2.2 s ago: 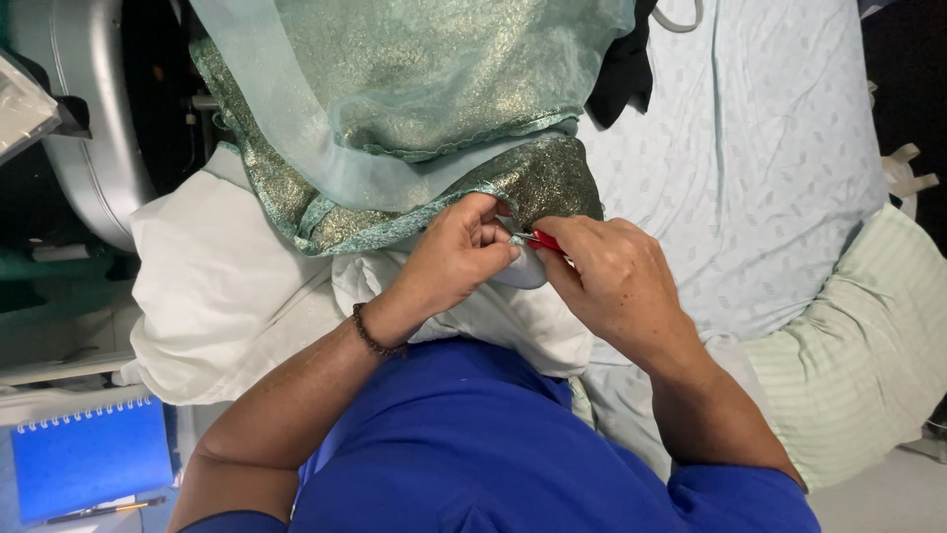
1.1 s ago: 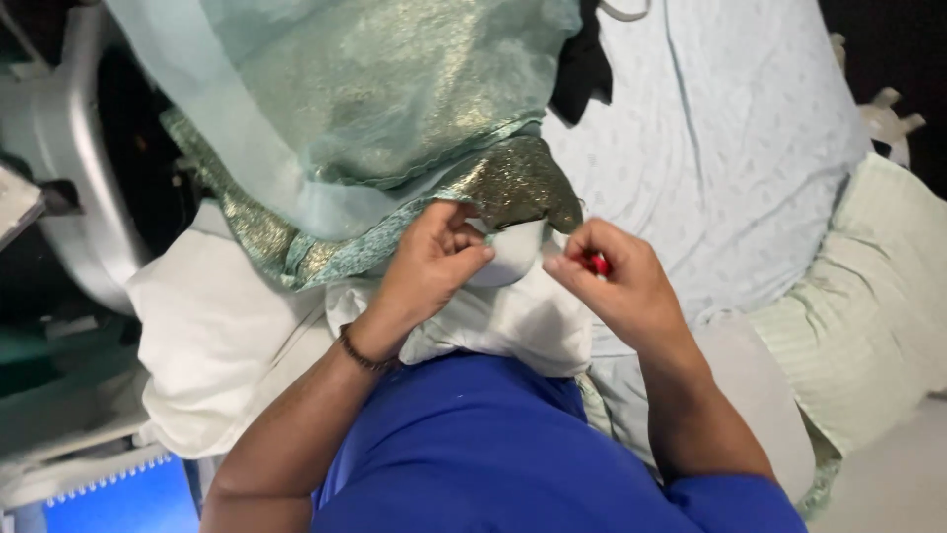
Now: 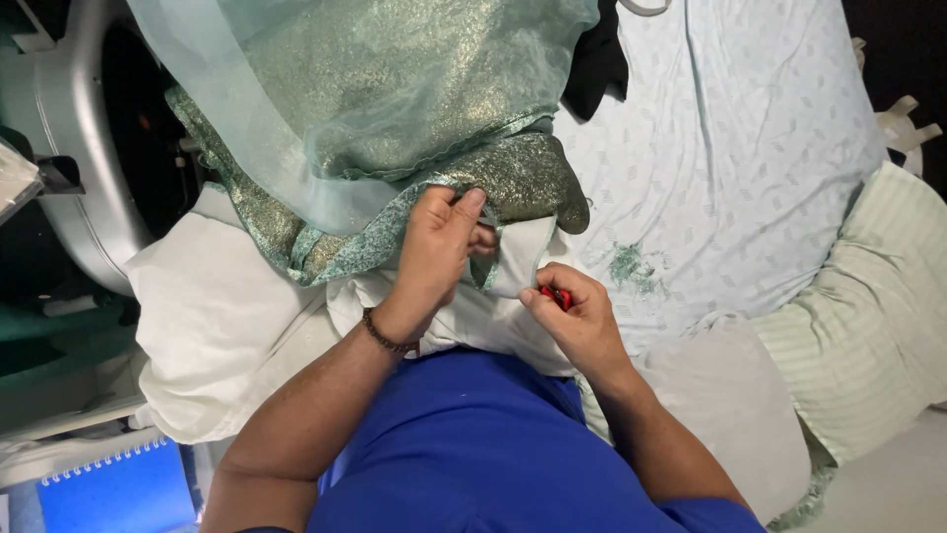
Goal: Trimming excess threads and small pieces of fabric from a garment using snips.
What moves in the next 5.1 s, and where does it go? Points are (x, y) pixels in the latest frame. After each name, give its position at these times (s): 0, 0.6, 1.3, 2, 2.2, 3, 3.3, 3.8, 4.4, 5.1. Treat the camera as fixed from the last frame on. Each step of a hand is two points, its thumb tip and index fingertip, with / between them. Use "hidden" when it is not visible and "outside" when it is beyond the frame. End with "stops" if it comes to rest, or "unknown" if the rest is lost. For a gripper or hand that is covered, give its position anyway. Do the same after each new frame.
red thread snips: (556, 296) (553, 237) (536, 234) (524, 233) (597, 235) (545, 296) (553, 288) (554, 244) (538, 234) (524, 235)
left hand: (476, 194)/(481, 201) (500, 246)/(489, 196) (502, 252)/(483, 219) (508, 253)/(496, 213) (503, 252)/(496, 190) (489, 198)/(486, 228) (497, 211)/(491, 233) (501, 250)/(501, 214) (506, 249)/(512, 208) (511, 254)/(516, 216)
right hand: (523, 298)/(533, 305) (545, 245)/(535, 221) (537, 247)/(526, 220) (538, 232)/(530, 217) (552, 250)/(559, 226) (510, 298)/(532, 312) (520, 291)/(536, 302) (539, 251)/(533, 234) (533, 243)/(524, 221) (535, 231)/(534, 214)

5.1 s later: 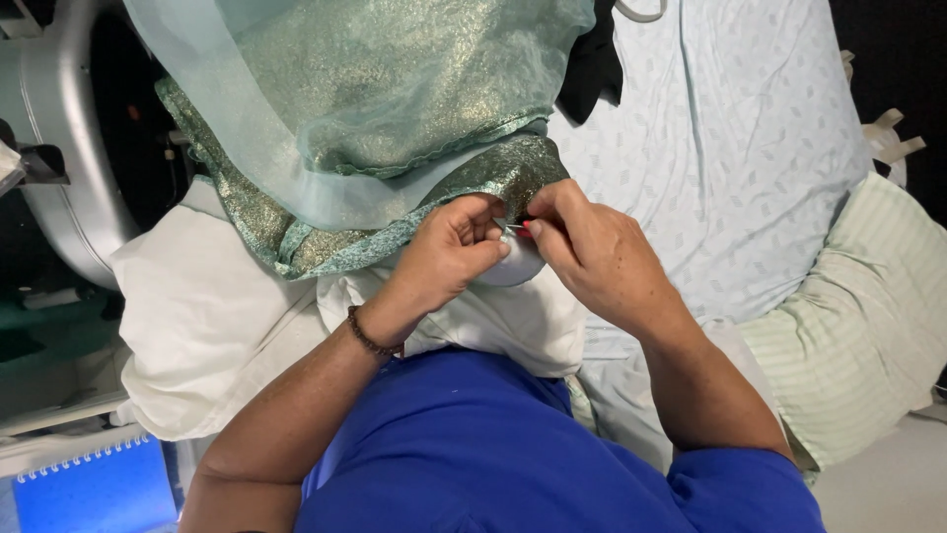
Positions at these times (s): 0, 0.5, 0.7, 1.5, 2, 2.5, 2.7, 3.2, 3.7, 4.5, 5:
red thread snips: (524, 231) (599, 235) (553, 277) (550, 294) (566, 247) (542, 229) (540, 229) (539, 229) (527, 231) (547, 270) (562, 271)
left hand: (509, 250)/(515, 213) (507, 246)/(509, 198) (509, 241)/(504, 192) (478, 189)/(478, 214) (512, 238)/(504, 208) (511, 239)/(509, 203) (510, 240)/(509, 205) (510, 242)/(512, 210) (512, 242)/(518, 211) (491, 204)/(474, 235) (489, 194)/(484, 222)
right hand: (535, 227)/(535, 210) (559, 248)/(576, 220) (511, 293)/(520, 273) (516, 292)/(537, 305) (553, 253)/(544, 230) (544, 243)/(534, 211) (544, 240)/(534, 215) (542, 242)/(531, 214) (545, 226)/(533, 215) (512, 269)/(532, 282) (532, 272)/(545, 268)

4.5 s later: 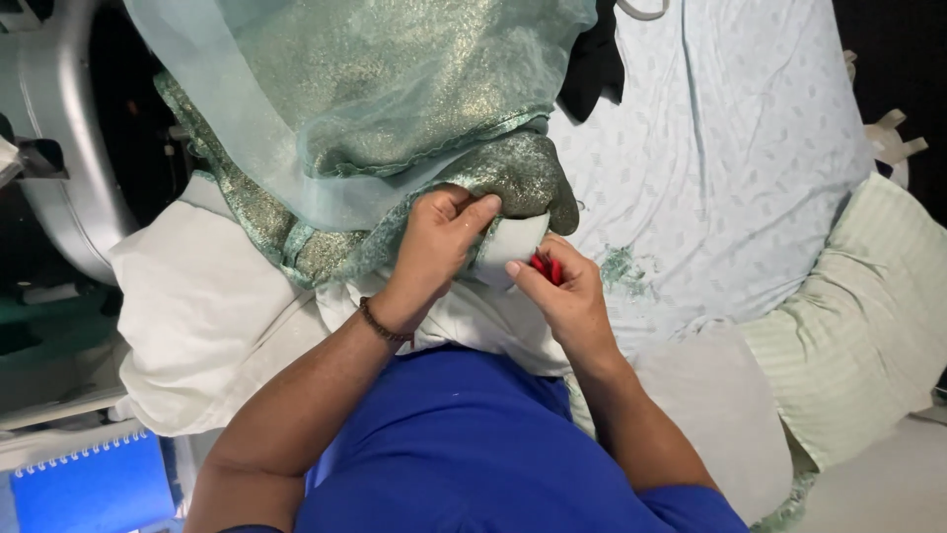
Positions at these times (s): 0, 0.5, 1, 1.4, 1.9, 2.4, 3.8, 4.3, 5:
red thread snips: (546, 266) (561, 267) (548, 221) (543, 223) (534, 227) (527, 229) (561, 281) (550, 229) (537, 231)
left hand: (490, 200)/(472, 230) (488, 189)/(482, 218) (523, 228)/(510, 223) (512, 241)/(511, 219) (509, 243)/(512, 220) (508, 245)/(511, 217) (482, 189)/(482, 224) (495, 195)/(498, 234) (498, 198)/(495, 237)
right hand: (511, 265)/(530, 278) (531, 268)/(544, 264) (544, 229)/(531, 200) (544, 233)/(528, 210) (538, 237)/(524, 214) (536, 230)/(528, 210) (534, 282)/(535, 272) (543, 233)/(531, 208) (532, 242)/(523, 219)

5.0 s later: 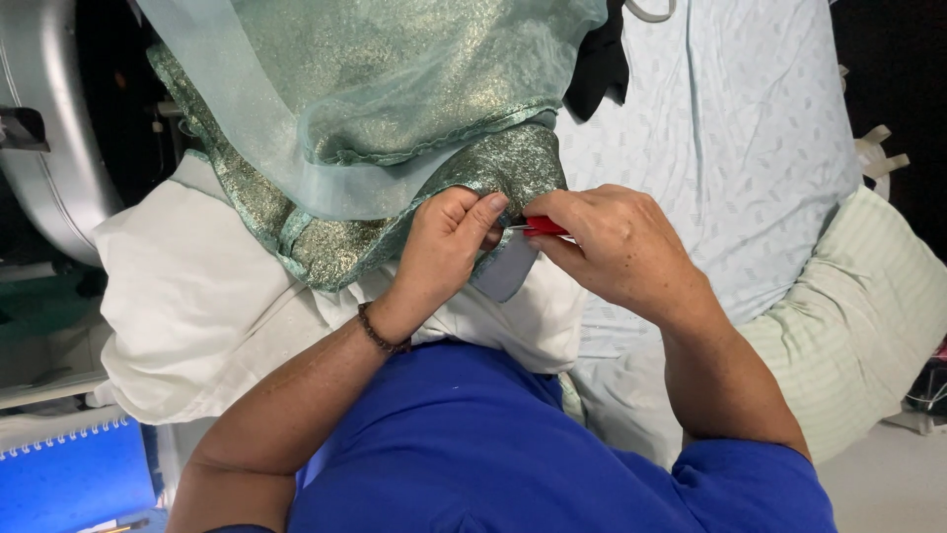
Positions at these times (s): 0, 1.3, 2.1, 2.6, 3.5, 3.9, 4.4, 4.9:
red thread snips: (542, 227) (528, 231) (561, 265) (576, 253) (536, 218) (535, 219) (532, 222) (524, 223)
left hand: (503, 193)/(498, 232) (508, 197)/(500, 235) (466, 178)/(471, 199) (494, 225)/(474, 206) (493, 207)/(502, 215) stops
right hand: (536, 237)/(529, 214) (536, 224)/(531, 210) (522, 269)/(540, 277) (558, 260)/(565, 242) (534, 229)/(528, 210) (533, 229)/(526, 213) (530, 230)/(522, 214) (533, 211)/(524, 199)

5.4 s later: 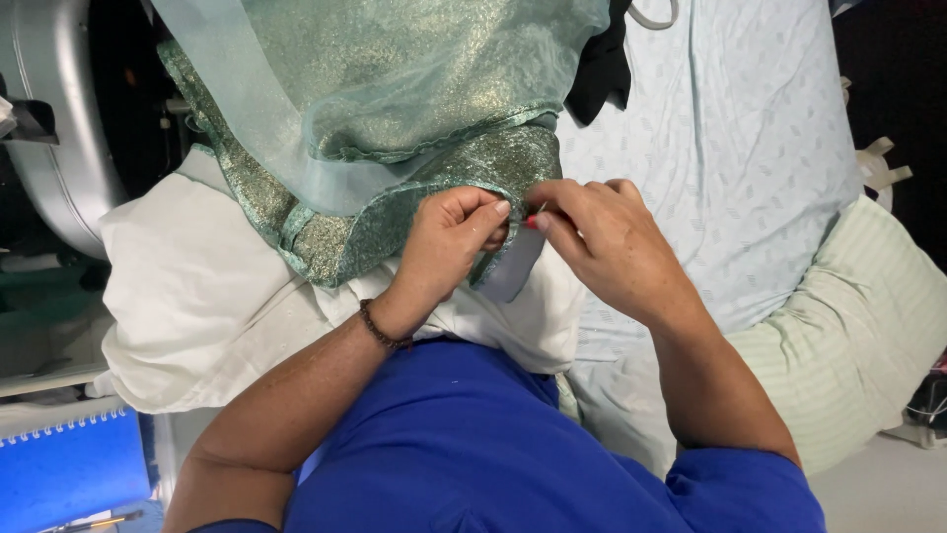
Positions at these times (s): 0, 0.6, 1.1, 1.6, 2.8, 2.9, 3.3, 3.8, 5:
red thread snips: (531, 222) (563, 263) (576, 268) (570, 234) (537, 231) (535, 229) (530, 224) (605, 247) (612, 251)
left hand: (505, 205)/(511, 213) (500, 212)/(502, 216) (485, 197)/(489, 206) (499, 200)/(502, 212) (509, 201)/(513, 212) (508, 198)/(513, 210) (508, 198)/(511, 209) (501, 198)/(506, 205) (505, 193)/(504, 202)
right hand: (536, 216)/(529, 201) (518, 272)/(531, 268) (552, 277)/(552, 273) (558, 234)/(552, 214) (546, 224)/(539, 220) (551, 219)/(542, 220) (554, 214)/(537, 196) (561, 251)/(577, 244) (585, 261)/(602, 224)

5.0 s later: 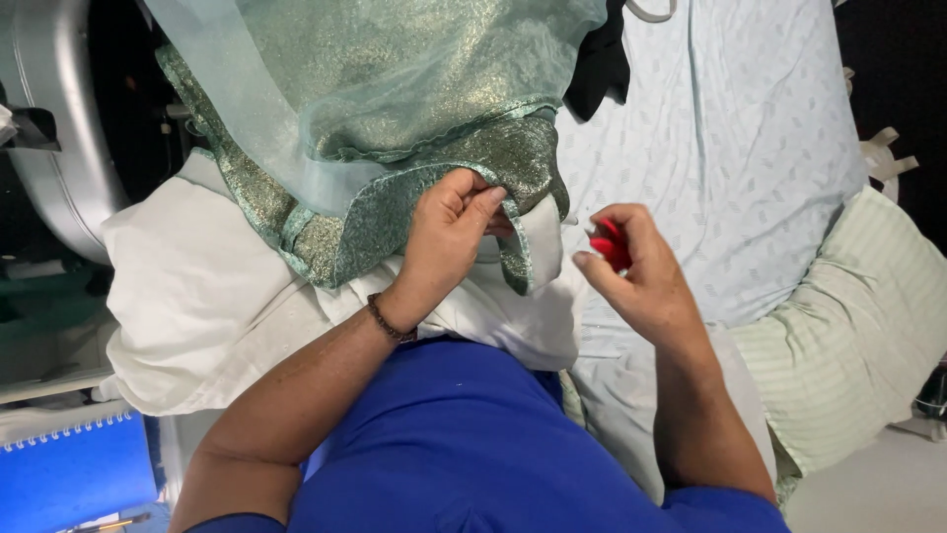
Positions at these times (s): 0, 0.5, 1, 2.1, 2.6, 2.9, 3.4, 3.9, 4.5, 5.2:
red thread snips: (608, 246) (545, 217) (540, 222) (540, 221) (545, 223) (543, 225) (543, 227) stops
shimmery green garment: (383, 123) (378, 125) (379, 125) (378, 124) (378, 126) (376, 128) (371, 133) (371, 135) stops
left hand: (500, 189)/(500, 199) (515, 193)/(512, 209) (517, 195)/(516, 215) (521, 197)/(513, 215) (522, 198)/(508, 217) (518, 193)/(518, 206) (519, 196)/(520, 207) stops
right hand: (582, 255)/(597, 218) (577, 198)/(550, 197) (574, 186)/(547, 201) (572, 201)/(542, 203) (564, 209)/(544, 199) (559, 212)/(542, 207) (555, 217)/(543, 206) stops

